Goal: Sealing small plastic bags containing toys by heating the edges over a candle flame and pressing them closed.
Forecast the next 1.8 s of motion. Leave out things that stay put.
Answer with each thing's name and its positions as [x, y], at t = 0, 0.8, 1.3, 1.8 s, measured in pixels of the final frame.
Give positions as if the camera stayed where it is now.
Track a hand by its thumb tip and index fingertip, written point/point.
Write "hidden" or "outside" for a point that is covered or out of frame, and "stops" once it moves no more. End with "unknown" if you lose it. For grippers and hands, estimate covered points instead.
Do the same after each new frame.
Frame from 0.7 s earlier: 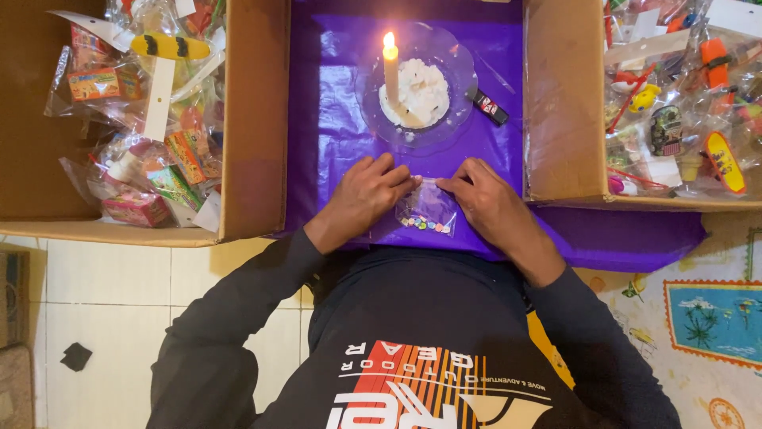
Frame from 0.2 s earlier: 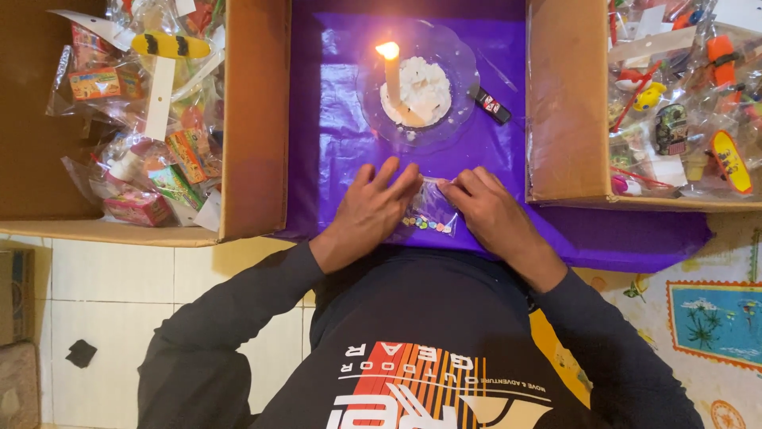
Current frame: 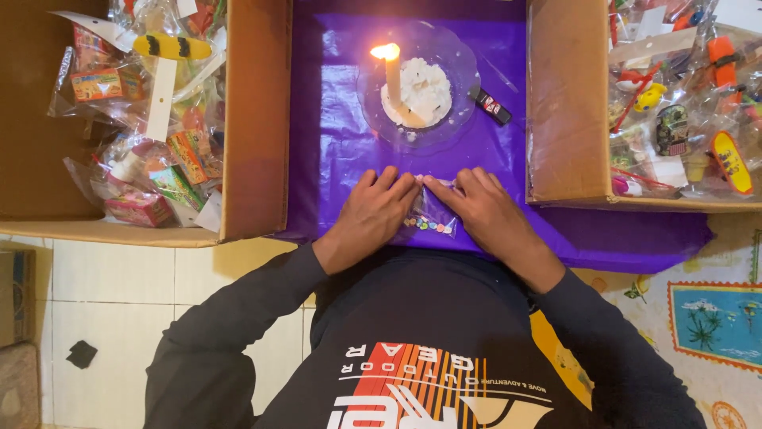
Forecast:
left hand: [409, 199]/[416, 188] [405, 196]/[416, 183] [407, 197]/[413, 182] [420, 182]/[418, 179]
right hand: [455, 192]/[426, 177] [473, 206]/[455, 189] [443, 181]/[454, 181] [446, 189]/[447, 183]

